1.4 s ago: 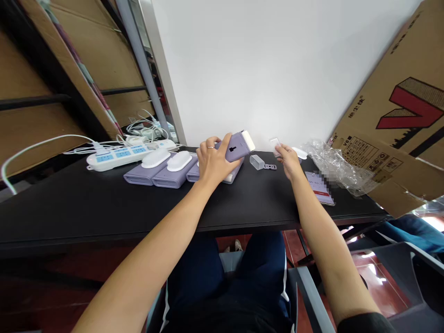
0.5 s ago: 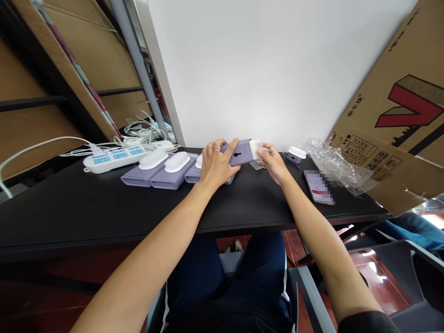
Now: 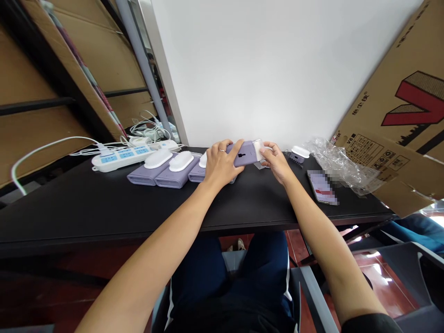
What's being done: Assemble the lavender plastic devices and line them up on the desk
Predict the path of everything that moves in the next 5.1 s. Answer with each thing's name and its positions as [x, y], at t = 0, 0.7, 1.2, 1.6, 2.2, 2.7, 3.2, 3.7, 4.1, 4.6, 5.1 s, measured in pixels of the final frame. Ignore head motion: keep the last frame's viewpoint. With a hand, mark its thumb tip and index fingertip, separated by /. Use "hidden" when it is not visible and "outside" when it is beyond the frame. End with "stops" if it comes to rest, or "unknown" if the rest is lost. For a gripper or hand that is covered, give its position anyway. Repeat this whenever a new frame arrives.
lavender perforated device body: [243, 154] [243, 152] [241, 146] [242, 146] [242, 148] [226, 143] [210, 138] [232, 157] [248, 170] [249, 179] [253, 190]
clear plastic cap: [259, 149] [259, 149] [258, 144] [259, 143] [257, 145] hidden hidden hidden [246, 151] [249, 162] [253, 173]
left hand: [241, 163]/[241, 141] [241, 162]/[240, 140] [240, 158]/[239, 133] [241, 156]/[240, 132] [242, 159]/[241, 136] unknown
right hand: [259, 148]/[262, 146] [257, 151]/[257, 143] [256, 148]/[256, 137] [256, 146]/[256, 134] [252, 150]/[254, 137] [292, 136]/[290, 137] [270, 153]/[267, 153] [269, 163]/[264, 158] [280, 162]/[274, 157] [292, 165]/[289, 160] [290, 164]/[287, 162]

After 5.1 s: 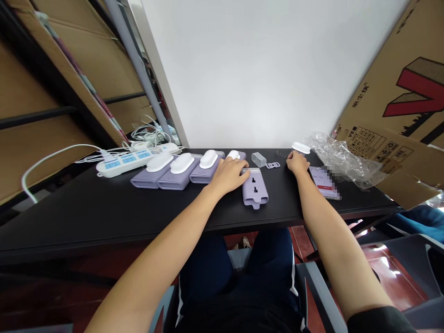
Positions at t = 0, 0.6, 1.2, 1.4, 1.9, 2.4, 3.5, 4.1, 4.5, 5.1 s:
lavender perforated device body: [255, 188] [254, 181] [255, 181] [253, 182] [253, 182] [255, 184] [268, 190] [262, 188] [264, 175] [227, 154]
clear plastic cap: [253, 171] [250, 172] [250, 168] [250, 168] [250, 168] [252, 169] [261, 174] hidden hidden [219, 133]
white oval brush: [301, 147] [301, 147] [301, 147] [301, 147] [301, 147] [301, 147] [296, 145] [239, 180] [244, 171] [223, 140]
left hand: [248, 170]/[248, 170] [266, 201]/[268, 196] [262, 187]/[262, 185] [238, 143]/[242, 143] [242, 144]/[245, 148] [258, 173]/[257, 166] [267, 177]/[262, 166] [255, 169]/[256, 179] [255, 156]/[259, 157] [221, 134]/[228, 131]
right hand: [290, 161]/[288, 159] [289, 160]/[287, 158] [289, 160]/[287, 157] [287, 156]/[286, 153] [252, 156]/[254, 153] [283, 157]/[284, 160] [298, 152]/[302, 146] [261, 191]/[265, 172] [262, 181]/[275, 162] [235, 141]/[237, 132]

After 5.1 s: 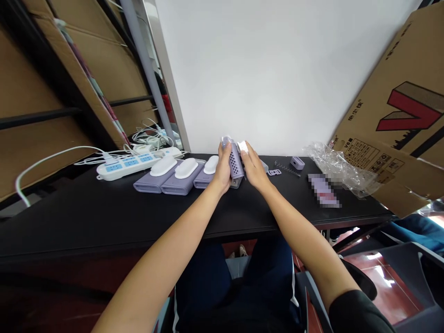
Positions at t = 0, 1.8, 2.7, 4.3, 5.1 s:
lavender perforated device body: [233, 161] [242, 166] [239, 164] [240, 165] [230, 159]
clear plastic cap: [226, 141] [235, 146] [231, 144] [236, 145] hidden
white oval brush: [243, 150] [257, 157] [249, 162] [250, 166] [240, 156]
left hand: [229, 141]/[233, 138] [241, 151]/[239, 141] [235, 147]/[237, 148] [240, 150]/[242, 149] [225, 141]/[236, 148]
right hand: [241, 149]/[242, 139] [258, 144]/[257, 152] [251, 151]/[251, 160] [252, 157]/[248, 151] [236, 168]/[237, 146]

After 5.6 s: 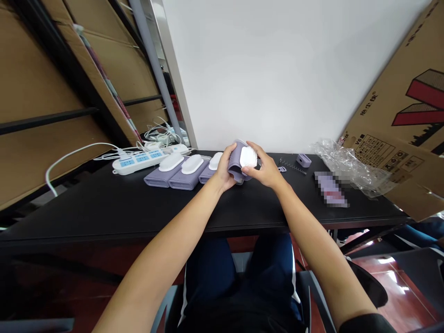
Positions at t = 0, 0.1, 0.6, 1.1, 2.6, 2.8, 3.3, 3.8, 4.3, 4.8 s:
lavender perforated device body: [239, 161] [238, 161] [237, 163] [237, 162] hidden [242, 154] [248, 154] stops
white oval brush: [248, 158] [248, 158] [247, 159] [246, 158] [243, 145] [249, 145] [255, 144] stops
right hand: [239, 170]/[244, 141] [240, 169]/[244, 143] [238, 169]/[241, 142] [238, 168]/[241, 143] [249, 151]/[247, 145] [258, 144]/[249, 142] [266, 141]/[250, 142] [265, 141]/[249, 140] [263, 145]/[249, 143] [261, 147]/[248, 142]

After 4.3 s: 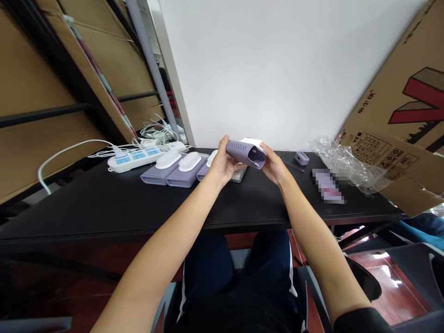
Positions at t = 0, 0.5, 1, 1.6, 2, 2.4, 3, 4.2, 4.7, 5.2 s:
lavender perforated device body: [246, 154] [246, 154] [243, 154] [241, 154] [241, 155] [242, 155] [241, 155] [242, 156] [237, 150] [250, 152]
white oval brush: [252, 142] [252, 144] [249, 144] [247, 143] [252, 146] [252, 146] [251, 145] [250, 146] [243, 140] [253, 144]
left hand: [228, 135]/[237, 143] [227, 134]/[235, 142] [226, 135]/[232, 142] [225, 135]/[234, 142] [226, 134]/[236, 142] [227, 135]/[238, 142] [226, 135]/[236, 141] [227, 135]/[237, 142] [217, 129]/[225, 134] [237, 139]/[231, 134]
right hand: [261, 142]/[247, 140] [259, 144]/[246, 139] [258, 143]/[244, 140] [254, 141]/[241, 137] [254, 144]/[242, 141] [254, 144]/[242, 140] [253, 144]/[242, 142] [252, 144]/[241, 141] [253, 143]/[242, 142] [266, 140]/[261, 139]

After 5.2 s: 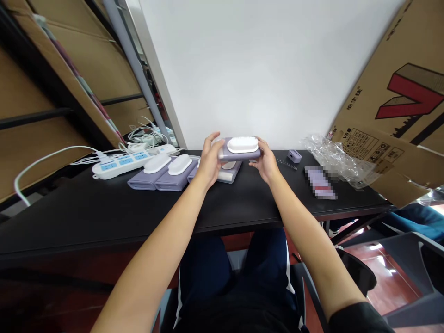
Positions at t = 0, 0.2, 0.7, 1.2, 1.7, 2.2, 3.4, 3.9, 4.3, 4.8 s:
lavender perforated device body: [239, 152] [242, 151] [224, 149] [226, 150] [257, 171] [264, 184] stops
clear plastic cap: [221, 151] [225, 157] [230, 161] [234, 165] [239, 170] hidden [249, 185] stops
white oval brush: [243, 144] [245, 144] [224, 139] [225, 140] [262, 166] [269, 178] [264, 180] stops
small flat lavender bracket: hidden hidden [269, 166] [269, 166] [269, 166] [269, 166] [240, 150] [247, 151] stops
thin metal spring: [287, 164] [287, 164] [287, 164] [287, 164] hidden hidden [250, 156] stops
left hand: [225, 139]/[220, 134] [233, 143]/[228, 140] [210, 141]/[208, 143] [209, 137]/[209, 140] [250, 158]/[249, 155] [256, 172]/[257, 169] [240, 153]/[241, 148] [244, 155]/[249, 147] stops
right hand: [256, 139]/[251, 139] [261, 136]/[254, 139] [274, 150]/[274, 150] [286, 157]/[286, 152] [272, 163]/[273, 162] [271, 168]/[272, 165] [245, 160]/[245, 155] [246, 160]/[248, 159] stops

